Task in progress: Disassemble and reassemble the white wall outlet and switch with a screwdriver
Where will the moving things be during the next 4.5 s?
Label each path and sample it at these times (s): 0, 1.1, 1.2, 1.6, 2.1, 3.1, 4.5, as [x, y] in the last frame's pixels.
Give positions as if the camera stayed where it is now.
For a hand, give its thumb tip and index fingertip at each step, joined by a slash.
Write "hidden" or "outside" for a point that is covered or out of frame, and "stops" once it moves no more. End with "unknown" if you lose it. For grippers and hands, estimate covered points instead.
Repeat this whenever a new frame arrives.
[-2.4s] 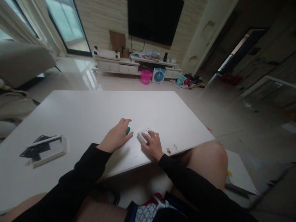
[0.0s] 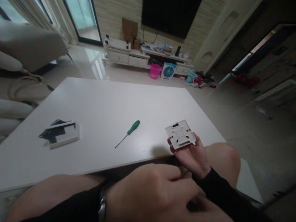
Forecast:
white wall outlet: [180, 135] [192, 109] stops
white switch back box: [65, 138] [65, 138] [65, 138] [65, 138] [65, 138] [70, 132] [147, 127]
dark grey switch module: [53, 130] [53, 130] [53, 130] [53, 130] [53, 130] hidden [145, 122]
white square switch frame: [61, 125] [61, 125] [61, 125] [61, 125] [61, 125] [68, 124] [148, 121]
left hand: [191, 206]/[184, 205] [162, 149]/[166, 155] [160, 149]/[165, 155] [156, 151]/[163, 156] [148, 151]/[157, 152] [76, 125]/[59, 123] [146, 131]/[144, 124]
right hand: [190, 132]/[180, 130] [189, 112]/[189, 109] unknown

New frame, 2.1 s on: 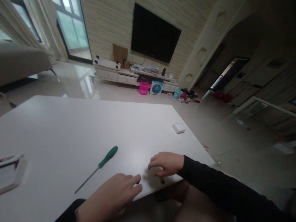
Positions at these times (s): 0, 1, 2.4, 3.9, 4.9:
green-handled screwdriver: [103, 163] [103, 163] hidden [109, 156] [100, 150]
white switch back box: [11, 177] [10, 172] [127, 154] [125, 167] [125, 167]
dark grey switch module: [6, 171] hidden [124, 148] [122, 157] [122, 157]
white square switch frame: [10, 162] [10, 160] [129, 147] [129, 153] [146, 143]
left hand: [124, 191]/[135, 193] [25, 160]/outside [126, 160]/[123, 150] [108, 160]/[110, 156] [96, 156]/[101, 147]
right hand: [156, 172]/[150, 169] [161, 173]/[154, 174] [158, 174]/[152, 174] [144, 172]/[132, 162] [155, 157]/[148, 148]

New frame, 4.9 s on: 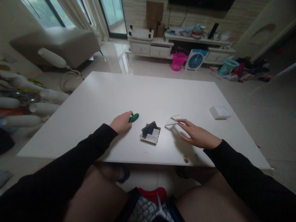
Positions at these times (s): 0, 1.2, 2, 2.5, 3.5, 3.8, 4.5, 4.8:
green-handled screwdriver: [132, 119] [127, 122] stops
white switch back box: [151, 137] [151, 137] [156, 141] [158, 139] stops
dark grey switch module: [149, 128] [151, 128] [153, 128] [143, 119] [147, 125] [146, 125] [147, 120] [145, 120]
white square switch frame: [173, 121] [169, 126] stops
white switch rocker covers: [152, 137] [152, 137] [152, 137] [158, 141] [173, 124] [173, 123] [171, 124] [160, 135]
left hand: [130, 123]/[133, 117] [146, 130]/[149, 127] [149, 129]/[146, 124] [139, 119]/[136, 116] [139, 126]/[139, 124] [142, 130]/[142, 121] [147, 125]/[149, 118] [161, 143]/[162, 134]
right hand: [181, 136]/[174, 126] [174, 141]/[168, 136] [161, 143]/[159, 138] [162, 143]/[161, 142] [172, 125]/[173, 119] [172, 125]/[173, 119] [170, 126]/[172, 120] [163, 139]/[165, 131]

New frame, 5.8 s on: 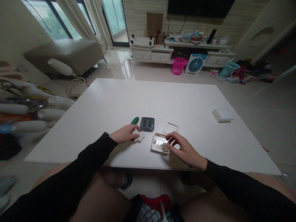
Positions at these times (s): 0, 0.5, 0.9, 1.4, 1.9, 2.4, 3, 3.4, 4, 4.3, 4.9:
white switch back box: [160, 144] [160, 144] [162, 143] [161, 141] [157, 137] [154, 135] [154, 135] [152, 140] [166, 131] [167, 136] [167, 141]
small metal screws: [165, 147] [165, 147] [164, 147] [162, 147] hidden hidden hidden hidden [151, 139] [150, 141] hidden
left hand: [140, 136]/[140, 133] [139, 137]/[140, 135] [137, 136]/[137, 133] [150, 134]/[148, 136] [147, 135]/[159, 141] [147, 135]/[159, 140] [151, 139]/[158, 141] [153, 139]/[158, 138] [151, 139]/[155, 139] [153, 141]/[156, 139] [151, 147]/[154, 149]
right hand: [168, 144]/[165, 140] [168, 148]/[166, 144] [169, 154]/[163, 139] [168, 152]/[163, 135] [167, 147]/[160, 140] [165, 149]/[155, 148] [165, 148]/[156, 147] [162, 155]/[158, 155] [170, 143]/[169, 130] [171, 148]/[170, 135] [171, 152]/[170, 139]

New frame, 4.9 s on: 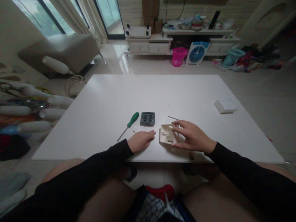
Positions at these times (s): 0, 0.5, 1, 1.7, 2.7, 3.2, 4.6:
green-handled screwdriver: [131, 123] [131, 123] [128, 122] [131, 119] [126, 114] [127, 115] [135, 134]
white switch back box: [168, 134] [162, 139] [159, 139] stops
white square switch frame: [172, 120] [172, 120] [172, 122] [184, 119] [184, 116] stops
left hand: [153, 141]/[155, 143] [144, 133]/[146, 137] [139, 132]/[142, 136] [130, 122]/[131, 120] [125, 116]/[125, 115] [126, 118]/[124, 113] [142, 121]/[145, 117]
right hand: [172, 145]/[171, 132] [170, 148]/[168, 136] [175, 143]/[169, 130] [185, 139]/[180, 131] unknown

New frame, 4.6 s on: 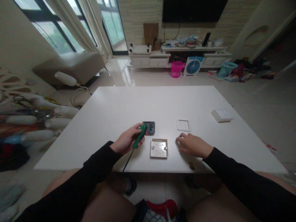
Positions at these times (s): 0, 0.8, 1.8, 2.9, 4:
green-handled screwdriver: [136, 143] [142, 160] [144, 165] [146, 167] [146, 172]
left hand: [143, 130]/[146, 127] [153, 151]/[160, 145] [154, 159]/[163, 151] [156, 163]/[166, 155] [155, 169]/[168, 160]

